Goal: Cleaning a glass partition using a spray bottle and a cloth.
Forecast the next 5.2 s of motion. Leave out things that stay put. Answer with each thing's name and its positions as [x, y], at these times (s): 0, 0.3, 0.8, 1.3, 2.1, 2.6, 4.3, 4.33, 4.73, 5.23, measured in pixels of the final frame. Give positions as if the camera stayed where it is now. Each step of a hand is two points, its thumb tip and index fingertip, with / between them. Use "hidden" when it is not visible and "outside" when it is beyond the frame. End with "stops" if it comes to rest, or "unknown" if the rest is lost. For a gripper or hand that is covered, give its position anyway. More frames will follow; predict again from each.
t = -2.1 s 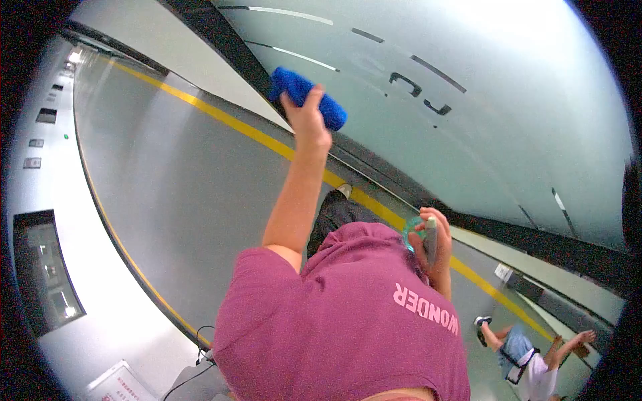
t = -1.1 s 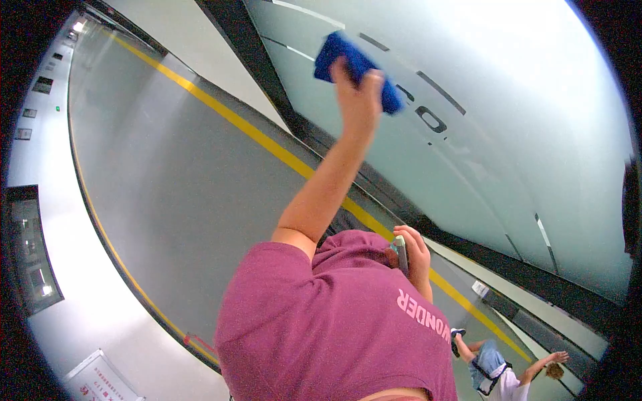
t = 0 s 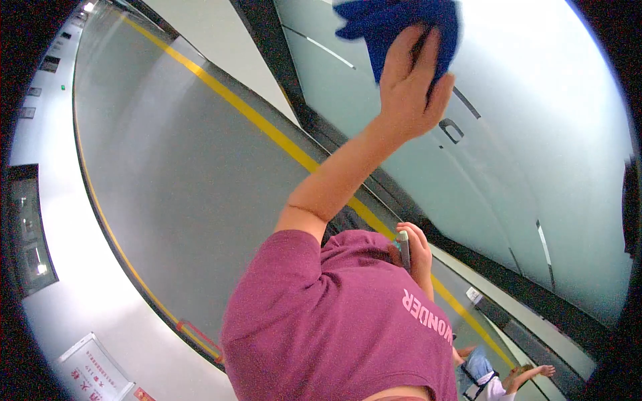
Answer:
blue cleaning cloth: [399, 28] outside [308, 53] outside [580, 185] hidden hidden hidden hidden hidden
teal spray bottle with gray head: [402, 248] [403, 240] [406, 234] [395, 230] [405, 241] [404, 228] [398, 234] [399, 236] [409, 257] [405, 254]
left hand: [452, 81]/[429, 34] outside [308, 43]/[298, 46] outside [563, 225]/[585, 243] unknown
right hand: [389, 245]/[399, 229] [392, 239]/[401, 222] [395, 236]/[402, 217] [383, 230]/[393, 210] [392, 235]/[410, 221] [392, 227]/[405, 211] [386, 232]/[404, 217] [387, 234]/[406, 219] [399, 253]/[418, 242] [396, 251]/[414, 237]

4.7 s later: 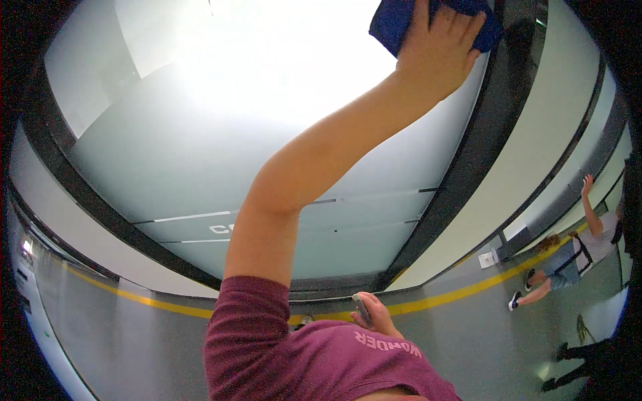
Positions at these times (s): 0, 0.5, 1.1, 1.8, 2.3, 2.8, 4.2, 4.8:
blue cleaning cloth: [431, 22] [455, 25] outside [90, 126] [80, 131] [106, 101] [316, 60] [95, 172]
teal spray bottle with gray head: [362, 309] [358, 310] [329, 307] [307, 306] [310, 306] [313, 307] [326, 317] [308, 315]
left hand: [476, 52]/[475, 11] [491, 68]/[494, 33] [356, 13]/outside [86, 91]/[69, 86] [77, 124]/[66, 118] [130, 62]/[115, 52] [354, 104]/[372, 64] [95, 152]/[80, 148]
right hand: [353, 314]/[357, 296] [349, 315]/[353, 296] [323, 316]/[319, 297] [303, 316]/[296, 298] unknown

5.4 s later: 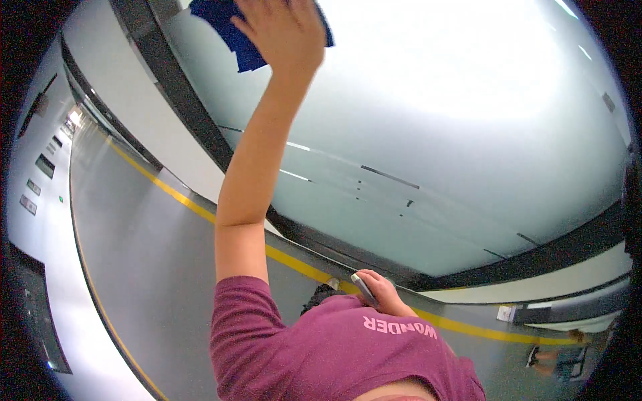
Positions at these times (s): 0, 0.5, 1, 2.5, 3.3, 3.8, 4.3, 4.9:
blue cleaning cloth: [257, 24] [550, 91] [586, 176] [226, 97] [495, 135] [534, 193] [431, 138] [250, 112]
teal spray bottle with gray head: [364, 290] [388, 298] [409, 306] [370, 281] [376, 283] [393, 289] [378, 277] [367, 271]
left hand: outside [574, 136]/[591, 99] [582, 206]/[589, 193] [228, 82]/[210, 80] [518, 170]/[531, 140] [532, 221]/[535, 213] [451, 165]/[462, 142] [263, 109]/[241, 100]

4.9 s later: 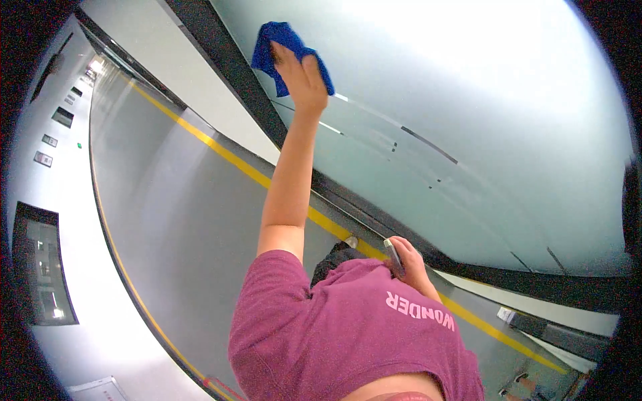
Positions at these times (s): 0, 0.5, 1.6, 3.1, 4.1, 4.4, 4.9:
blue cleaning cloth: [289, 58] [265, 65] [473, 166] [387, 142] [313, 129] [317, 130] [435, 168]
teal spray bottle with gray head: [399, 263] [391, 254] [394, 274] [376, 280] [380, 256] [386, 255] [371, 279]
left hand: [308, 56]/[277, 42] [264, 60]/[249, 57] [496, 204]/[497, 166] [409, 167]/[411, 138] [325, 133]/[309, 116] [331, 138]/[315, 118] [444, 195]/[463, 181]

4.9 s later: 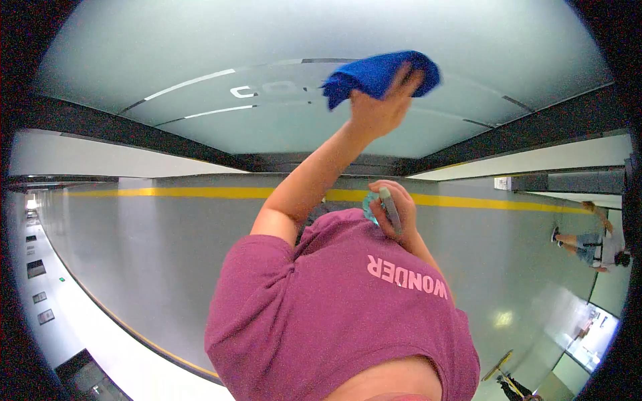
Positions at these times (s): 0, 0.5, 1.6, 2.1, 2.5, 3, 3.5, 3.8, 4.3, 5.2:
blue cleaning cloth: [381, 76] [388, 98] [326, 76] [399, 89] [279, 91] [189, 112] [252, 84] [357, 76] [436, 78] [305, 75]
teal spray bottle with gray head: [382, 209] [376, 209] [392, 209] [392, 211] [371, 206] [367, 200] [369, 205] [370, 210] [366, 212] [337, 201]
left hand: [403, 97]/[413, 74] [393, 110]/[400, 103] [366, 80]/[344, 61] [410, 99]/[429, 89] [305, 99]/[304, 84] [211, 101]/[182, 105] [294, 76]/[253, 66] [389, 94]/[381, 66] [449, 105]/[455, 97] [331, 90]/[335, 69]
right hand: [372, 203]/[375, 186] [366, 204]/[369, 188] [381, 205]/[386, 188] [383, 205]/[387, 190] [360, 202]/[359, 186] [356, 199]/[356, 183] [359, 201]/[362, 184] [359, 203]/[364, 186] [358, 208]/[367, 188] [326, 200]/[330, 180]

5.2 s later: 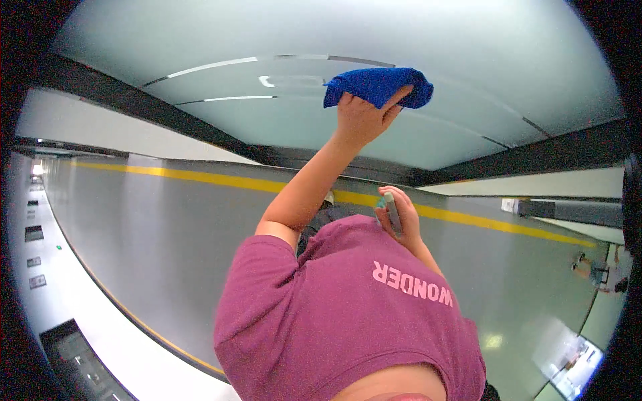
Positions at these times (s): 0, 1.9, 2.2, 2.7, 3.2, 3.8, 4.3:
blue cleaning cloth: [378, 88] [213, 99] [243, 108] [241, 117] [242, 114] [254, 82] [359, 100]
teal spray bottle with gray head: [388, 212] [308, 143] [298, 135] [276, 132] [276, 131] [289, 152] [290, 165]
left hand: [399, 107]/[410, 90] [203, 104]/[202, 91] [221, 107]/[235, 90] [225, 117]/[232, 105] [231, 121]/[227, 111] [273, 88]/[263, 71] [364, 109]/[371, 101]
right hand: [378, 210]/[384, 191] [294, 137]/[305, 117] [284, 128]/[295, 111] [264, 123]/[274, 110] [264, 120]/[275, 109] [279, 149]/[284, 131] [278, 172]/[280, 151]

